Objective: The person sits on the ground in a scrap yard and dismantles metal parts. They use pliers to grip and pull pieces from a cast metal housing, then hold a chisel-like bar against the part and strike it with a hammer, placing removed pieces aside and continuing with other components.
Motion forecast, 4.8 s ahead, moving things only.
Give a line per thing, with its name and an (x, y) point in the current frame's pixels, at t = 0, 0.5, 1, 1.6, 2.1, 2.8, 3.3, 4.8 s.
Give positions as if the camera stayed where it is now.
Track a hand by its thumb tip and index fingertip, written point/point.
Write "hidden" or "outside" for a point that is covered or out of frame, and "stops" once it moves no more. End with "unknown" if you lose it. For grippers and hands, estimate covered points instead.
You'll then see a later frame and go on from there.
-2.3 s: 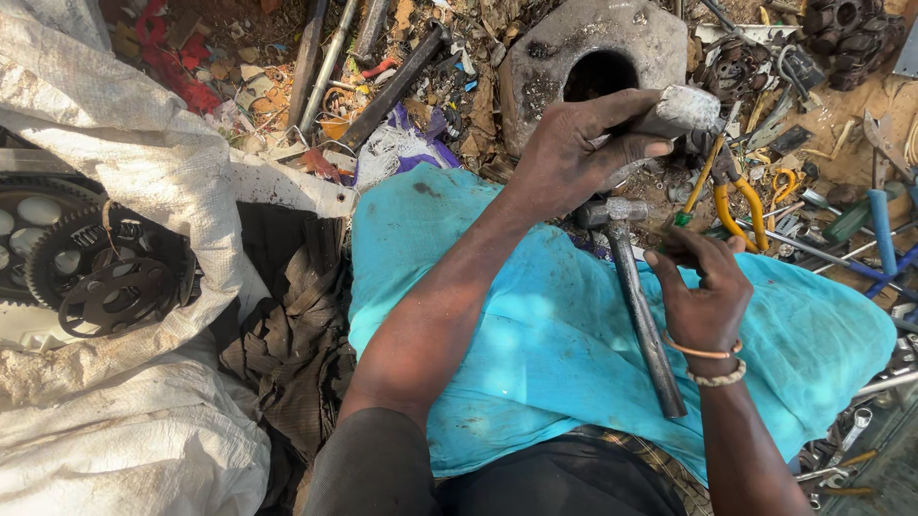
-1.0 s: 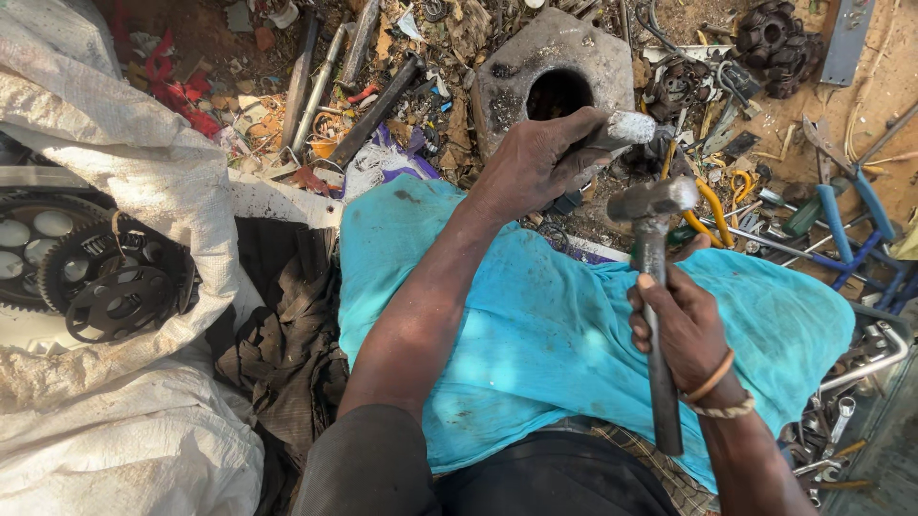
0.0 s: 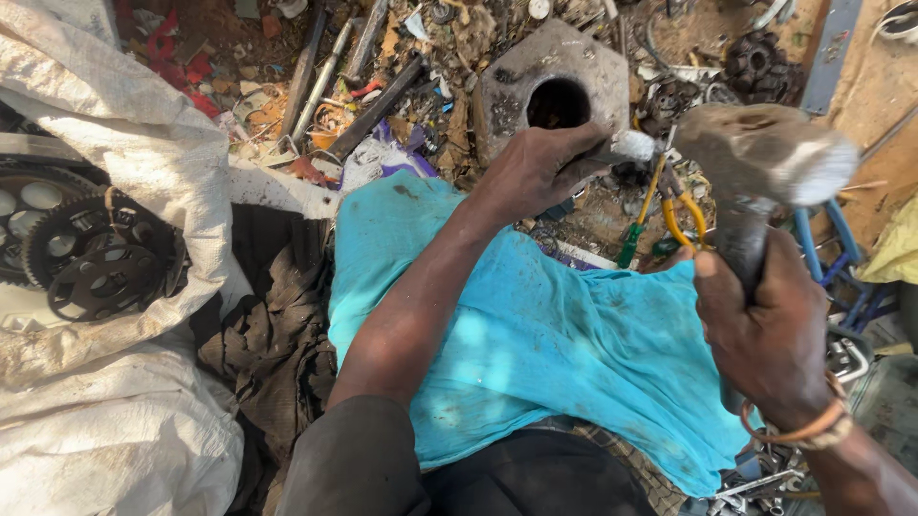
steel-handled hammer: (743, 236) (765, 247) (866, 228) (862, 320) (833, 321) (599, 289) (596, 280) (873, 390)
flat steel chisel bar: (605, 152) (607, 158) (608, 156) (609, 157) (604, 159) (556, 114) (574, 135) (592, 151)
left hand: (609, 171)/(610, 141) (614, 171)/(617, 140) (614, 172)/(618, 138) (608, 175)/(609, 140) (606, 174)/(607, 145) (568, 135)/(571, 104) (583, 156)/(584, 127) (594, 165)/(601, 124)
right hand: (705, 265)/(732, 274) (725, 279)/(736, 278) (780, 273)/(788, 275) (845, 289)/(830, 294) (782, 278)/(789, 284) (581, 267)/(583, 283) (577, 264)/(581, 279) (865, 337)/(864, 333)

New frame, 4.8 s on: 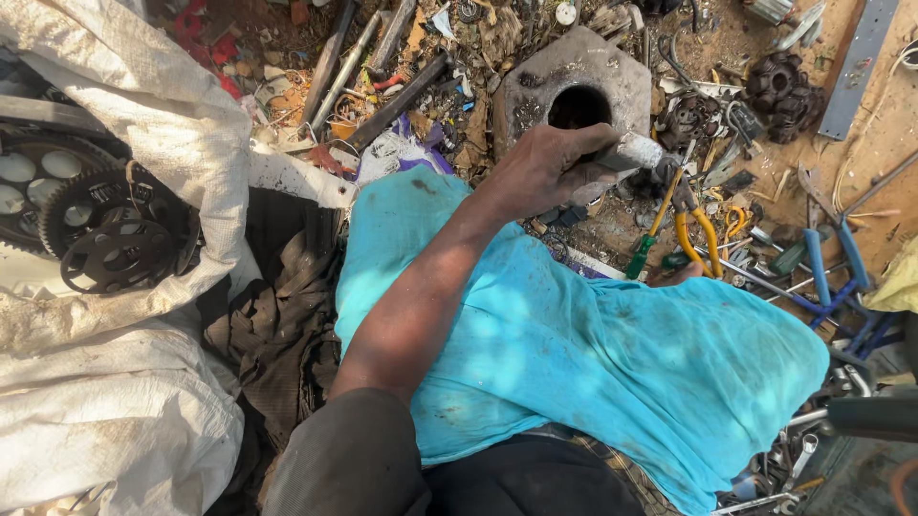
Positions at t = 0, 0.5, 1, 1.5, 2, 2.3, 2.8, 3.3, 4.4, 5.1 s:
steel-handled hammer: (882, 417) (844, 296) (595, 303) (616, 309) stops
flat steel chisel bar: (610, 161) (596, 151) (450, 66) (440, 121) stops
yellow-handled pliers: (693, 224) (693, 224) (693, 224) (707, 217) (771, 248) (699, 285) (645, 278) (645, 277) (661, 262) (670, 268)
small cast metal part: hidden hidden (564, 173) (553, 189) (581, 182) (608, 175) (614, 187) (617, 185) (643, 191) (660, 198)
left hand: (611, 175)/(621, 135) (602, 171)/(607, 138) (472, 73)/(450, 68) (556, 198)/(576, 154) (594, 201)/(601, 168) (619, 196)/(623, 167) (614, 213)/(635, 195) (619, 205)/(637, 196) (654, 201)/(642, 194) (661, 228)/(674, 176)
right hand: (875, 364)/(874, 360) (762, 308)/(771, 327) (574, 291)/(567, 305) (671, 238)/(708, 212) (744, 259)/(773, 236) (678, 295)/(658, 284) (632, 294)/(605, 276) (626, 294)/(603, 275) (635, 267)/(657, 240) (639, 275)/(645, 259)

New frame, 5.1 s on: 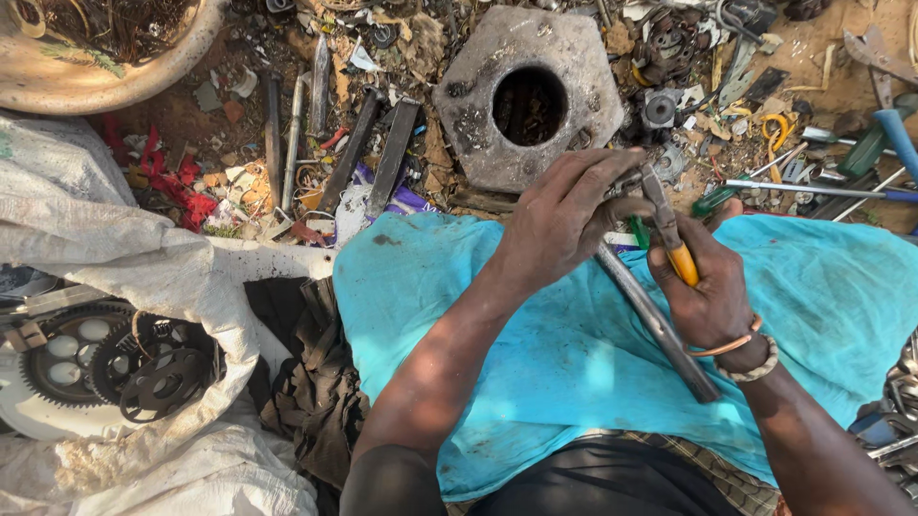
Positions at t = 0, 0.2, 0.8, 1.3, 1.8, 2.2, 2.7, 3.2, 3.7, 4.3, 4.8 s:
yellow-handled pliers: (674, 245) (670, 252) (701, 256) (722, 246) (725, 216) (717, 249) (733, 239) (704, 274) (710, 263) (729, 219) (712, 209)
small cast metal part: (628, 179) (625, 186) (611, 186) (617, 195) (609, 181) (613, 190) (621, 198) (614, 212) (621, 182) stops
left hand: (642, 210)/(635, 150) (630, 207)/(622, 154) (626, 208)/(626, 169) (625, 215)/(624, 179) (622, 180)/(605, 197) (625, 207)/(623, 175) (632, 211)/(622, 187) (637, 221)/(629, 193) (622, 196)/(636, 180) (603, 182)/(637, 166) (616, 201)/(631, 168)
right hand: (652, 251)/(656, 229) (648, 255)/(647, 239) (690, 266)/(689, 211) (726, 272)/(733, 201) (743, 235)/(729, 173) (690, 269)/(698, 219) (737, 261)/(736, 199) (681, 293)/(675, 251) (696, 284)/(695, 230) (723, 225)/(732, 167) (716, 217)/(719, 154)

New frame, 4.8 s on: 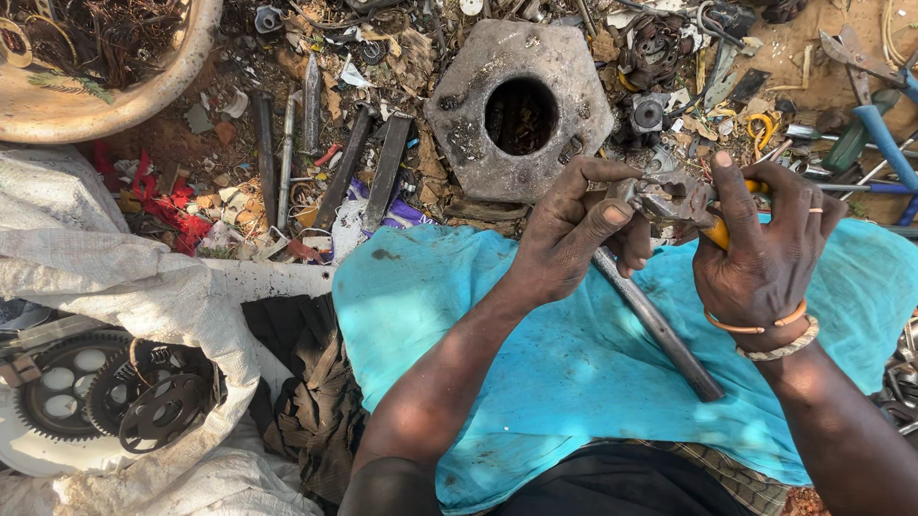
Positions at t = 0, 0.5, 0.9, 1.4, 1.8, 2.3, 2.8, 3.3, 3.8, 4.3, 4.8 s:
yellow-handled pliers: (713, 212) (692, 242) (656, 253) (699, 225) (664, 218) (749, 181) (746, 180) (727, 179) (723, 170) (726, 174) (731, 176)
small cast metal part: (624, 193) (622, 198) (594, 201) (617, 204) (553, 147) hidden hidden hidden hidden (644, 150) (658, 182)
left hand: (619, 209)/(632, 176) (631, 218)/(617, 164) (601, 205)/(599, 191) (597, 196)/(619, 203) (549, 156)/(566, 143) (575, 257)/(571, 259) (556, 249)/(552, 247) (613, 280)/(612, 278) (288, 159)/(271, 136) (657, 180)/(657, 111) (664, 199)/(673, 159)
right hand: (716, 219)/(717, 159) (676, 237)/(689, 198) (643, 249)/(658, 215) (692, 223)/(707, 192) (655, 225)/(662, 193) (726, 182)/(715, 175) (729, 182)/(718, 170) (711, 183)/(700, 173) (705, 176)/(698, 179) (708, 181)/(696, 168) (675, 193)/(692, 176)

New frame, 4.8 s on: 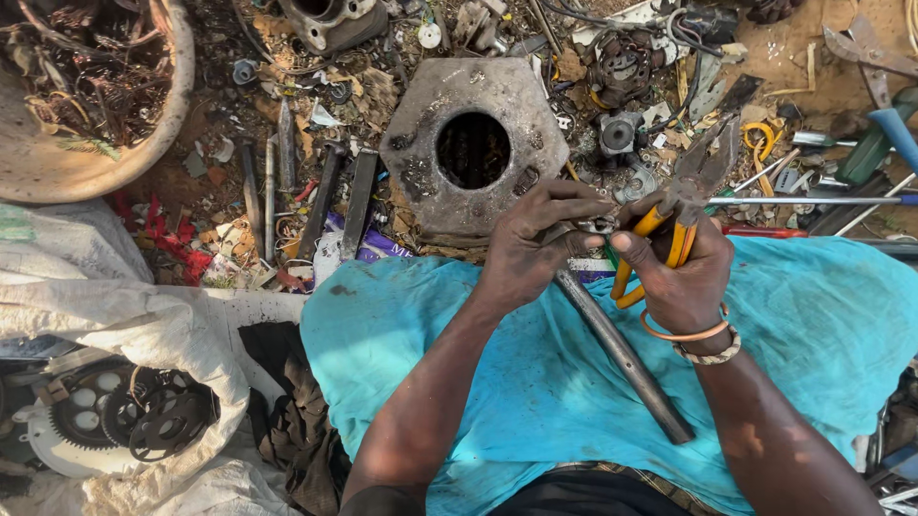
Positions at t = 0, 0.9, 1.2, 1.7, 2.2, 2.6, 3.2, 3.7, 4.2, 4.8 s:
yellow-handled pliers: (674, 218) (693, 234) (664, 222) (637, 246) (630, 256) (597, 271) (606, 266) (611, 271) (630, 259) (600, 272)
small cast metal part: (595, 225) (607, 225) (586, 204) (542, 194) (523, 218) (500, 229) (498, 224) (511, 221) (522, 232) (495, 245)
left hand: (599, 244)/(604, 203) (597, 232)/(608, 204) (582, 227)/(577, 178) (548, 214)/(539, 172) (531, 235)/(521, 184) (491, 235)/(524, 209) (493, 233)/(520, 216) (528, 237)/(526, 195) (539, 259)/(537, 203) (504, 262)/(504, 226)
right hand: (616, 235)/(636, 216) (620, 234)/(648, 216) (634, 249)/(633, 226) (631, 263)/(631, 208) (638, 270)/(642, 200) (592, 277)/(600, 246) (595, 270)/(609, 237) (605, 282)/(597, 229) (642, 262)/(629, 203) (598, 272)/(602, 237)

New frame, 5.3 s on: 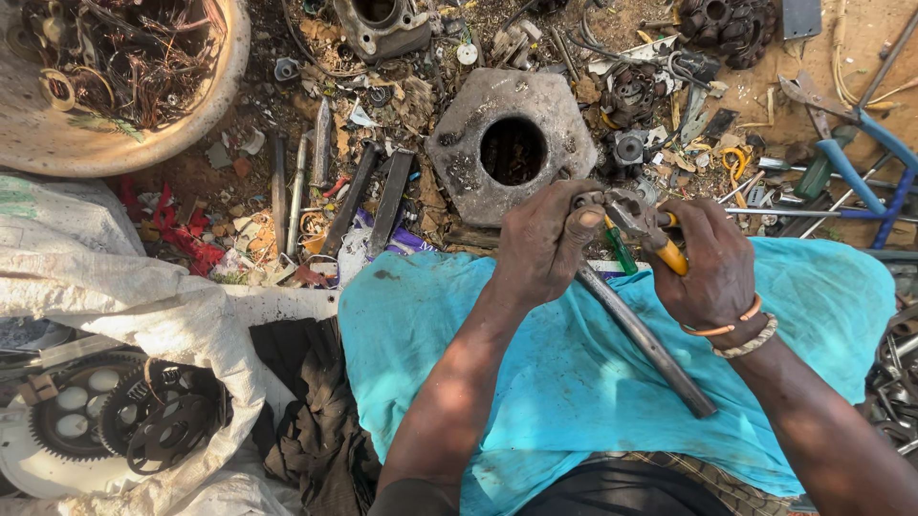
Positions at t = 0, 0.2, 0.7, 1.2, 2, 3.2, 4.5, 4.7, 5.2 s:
flat steel chisel bar: (390, 202) (390, 202) (390, 202) (390, 202) (390, 202) (351, 148) (560, 152) (575, 159) (575, 170)
yellow-handled pliers: (661, 241) (656, 240) (693, 179) (673, 177) (676, 177) (667, 200) stops
small cast metal part: (588, 202) (577, 187) (571, 166) (559, 179) hidden hidden hidden hidden hidden
left hand: (598, 211)/(593, 188) (584, 192)/(588, 169) (549, 168)/(581, 152) (556, 170)/(570, 163) (551, 187)/(525, 189) (381, 167)/(345, 154) (573, 176)/(555, 134) (587, 187)/(571, 143) (584, 193)/(564, 151)
right hand: (649, 240)/(664, 205) (645, 250)/(655, 211) (688, 189)/(702, 177) (663, 201)/(693, 177) (671, 191)/(685, 178) (705, 211)/(736, 186) (659, 365)/(661, 325) (659, 358)/(662, 317) (613, 295)/(606, 298)

